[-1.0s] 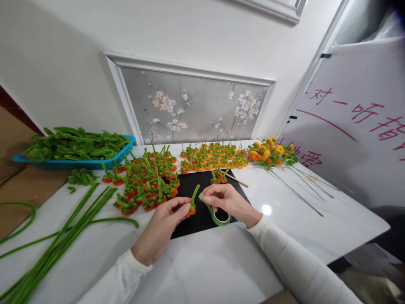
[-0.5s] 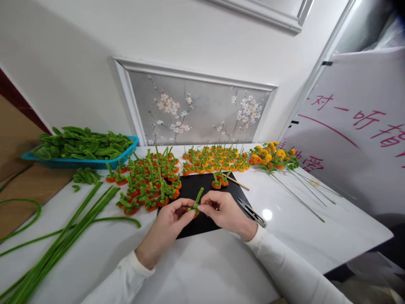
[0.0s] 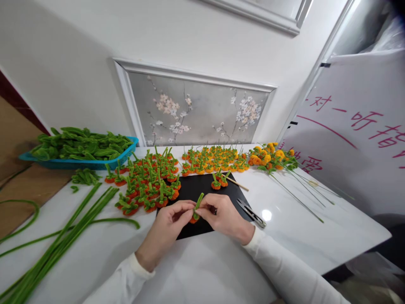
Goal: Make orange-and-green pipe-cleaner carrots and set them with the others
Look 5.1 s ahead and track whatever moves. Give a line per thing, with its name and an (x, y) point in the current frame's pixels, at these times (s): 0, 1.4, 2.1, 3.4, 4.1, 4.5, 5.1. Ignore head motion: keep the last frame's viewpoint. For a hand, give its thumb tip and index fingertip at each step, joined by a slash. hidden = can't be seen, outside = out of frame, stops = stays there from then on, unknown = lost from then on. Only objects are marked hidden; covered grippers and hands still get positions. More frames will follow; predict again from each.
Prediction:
orange-and-green pipe-cleaner carrot: (196, 211) (197, 218) (195, 214) (197, 215) (195, 213) (195, 218) (191, 225)
left hand: (196, 210)/(197, 214) (199, 213)/(200, 218) (195, 207)/(195, 206) (196, 208)/(192, 203) (199, 216)/(199, 210) (197, 213)/(196, 216) (198, 222)/(190, 231)
right hand: (198, 211)/(201, 214) (200, 214)/(198, 218) (200, 210)/(198, 214) (201, 211)/(200, 216) (200, 210)/(199, 216) (201, 211)/(198, 217) (199, 215)/(194, 219)

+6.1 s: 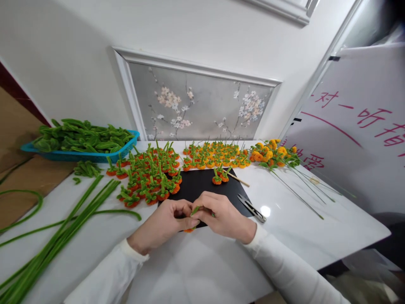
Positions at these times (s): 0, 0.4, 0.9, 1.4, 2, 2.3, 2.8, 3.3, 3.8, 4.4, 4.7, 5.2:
orange-and-green pipe-cleaner carrot: (192, 221) (190, 220) (191, 227) (189, 213) (191, 216) (190, 218) (193, 225) (193, 234) (191, 215) (187, 235) (191, 217) (192, 223)
left hand: (203, 219)/(190, 225) (198, 218)/(186, 228) (196, 220)/(191, 233) (198, 216)/(199, 216) (198, 217)/(191, 224) (194, 216)/(191, 224) (201, 219)/(193, 231) (200, 225)/(200, 236) (201, 218)/(196, 206) (196, 227)/(196, 213) (199, 224)/(199, 210) (189, 219)/(199, 203)
right hand: (197, 212)/(192, 214) (196, 214)/(186, 205) (198, 212)/(189, 220) (200, 204)/(192, 209) (199, 207)/(192, 203) (198, 211)/(192, 206) (197, 216)/(193, 215) (200, 217)/(193, 225) (199, 210)/(199, 215) (196, 217)/(197, 226) (199, 214)/(200, 221) (194, 215)/(197, 221)

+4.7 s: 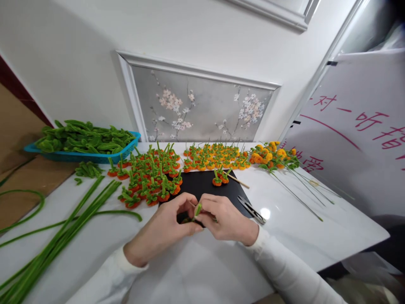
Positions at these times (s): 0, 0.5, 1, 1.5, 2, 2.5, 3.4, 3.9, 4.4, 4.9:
orange-and-green pipe-cleaner carrot: (192, 218) (192, 223) (193, 233) (195, 225) (192, 232) (190, 232) (190, 236) (186, 235) (188, 234) (183, 237)
left hand: (200, 225)/(199, 211) (190, 220)/(199, 204) (197, 227)/(201, 201) (200, 223)/(200, 204) (198, 227)/(200, 205) (198, 227)/(200, 203) (199, 229)/(203, 200) (197, 228)/(199, 200) (198, 223)/(201, 199) (196, 224)/(199, 198)
right hand: (200, 215)/(200, 222) (195, 216)/(198, 222) (193, 218)/(196, 224) (197, 214)/(199, 219) (195, 219)/(196, 224) (195, 219)/(196, 223) (198, 216)/(196, 223) (197, 217)/(191, 221) (199, 213)/(198, 220) (197, 215)/(196, 221)

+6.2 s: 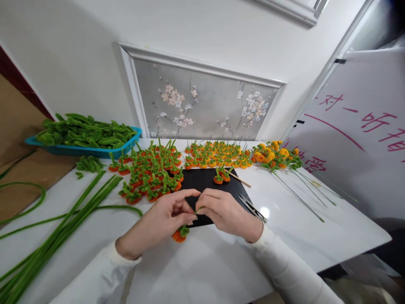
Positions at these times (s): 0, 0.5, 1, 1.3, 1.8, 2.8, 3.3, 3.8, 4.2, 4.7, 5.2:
orange-and-green pipe-cleaner carrot: (182, 231) (185, 227) (181, 228) (192, 211) (188, 206) (189, 210) (187, 215) (185, 219) (182, 218) (186, 214) (187, 211)
roll of green floral tape: hidden hidden hidden (211, 202) (203, 201) stops
left hand: (196, 215)/(202, 194) (197, 213)/(204, 194) (197, 210)/(202, 194) (202, 200)/(206, 185) (203, 196)/(206, 187) (204, 196)/(205, 188) (204, 206)/(205, 196) (202, 206)/(203, 199) (202, 203)/(203, 200) (204, 204)/(203, 204) (210, 199)/(206, 203)
right hand: (200, 208)/(198, 215) (200, 206)/(198, 215) (201, 204)/(199, 213) (207, 191)/(204, 197) (206, 190)/(203, 196) (207, 189)/(203, 195) (207, 195)/(204, 202) (206, 198)/(203, 205) (206, 196)/(203, 204) (205, 194)/(205, 201) (208, 192)/(203, 197)

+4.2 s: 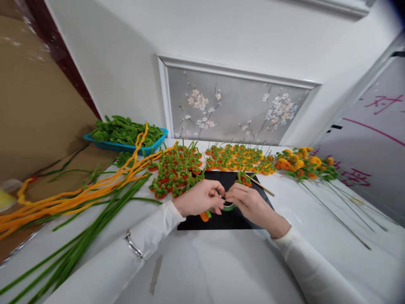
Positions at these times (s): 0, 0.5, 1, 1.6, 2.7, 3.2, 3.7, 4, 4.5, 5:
metal thread snips: (282, 215) (282, 215) (282, 215) (282, 215) (235, 217) (232, 214) (240, 201) (239, 192) hidden hidden
left hand: (225, 203)/(226, 200) (228, 204)/(226, 204) (234, 200)/(230, 203) (232, 191)/(223, 194) (223, 199)/(218, 198) (224, 200)/(219, 200) (223, 196)/(216, 196) (223, 197)/(216, 190) (222, 193)/(211, 179) (222, 198)/(217, 181)
right hand: (230, 196)/(226, 204) (229, 194)/(228, 201) (231, 192)/(226, 197) (291, 203)/(289, 204) (233, 204)/(226, 222) (229, 201)/(227, 217) (240, 190)/(230, 203) (242, 193)/(238, 186) (220, 192)/(216, 180) (216, 194)/(215, 196)

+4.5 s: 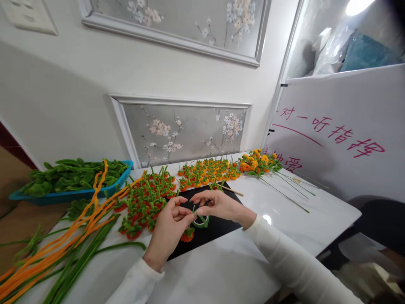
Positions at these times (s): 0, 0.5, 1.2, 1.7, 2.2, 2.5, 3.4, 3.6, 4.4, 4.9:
orange-and-green pipe-cleaner carrot: (189, 232) (193, 232) (197, 232) (195, 234) (196, 236) (194, 238) (196, 236) (197, 235) (198, 187) (194, 188)
left hand: (198, 213)/(187, 203) (200, 217)/(193, 203) (201, 220)/(197, 199) (200, 216)/(197, 199) (202, 223)/(195, 198) (201, 221)/(193, 197) (203, 225)/(195, 202) (205, 223)/(195, 200) (201, 218)/(201, 218) (203, 223)/(204, 224)
right hand: (196, 212)/(191, 203) (192, 215)/(193, 218) (194, 220)/(196, 221) (195, 219)/(195, 221) (195, 212)/(199, 218) (199, 203)/(193, 211) (194, 208)/(192, 216) (194, 210)/(198, 218) (205, 177)/(206, 183) (196, 180)/(196, 182)

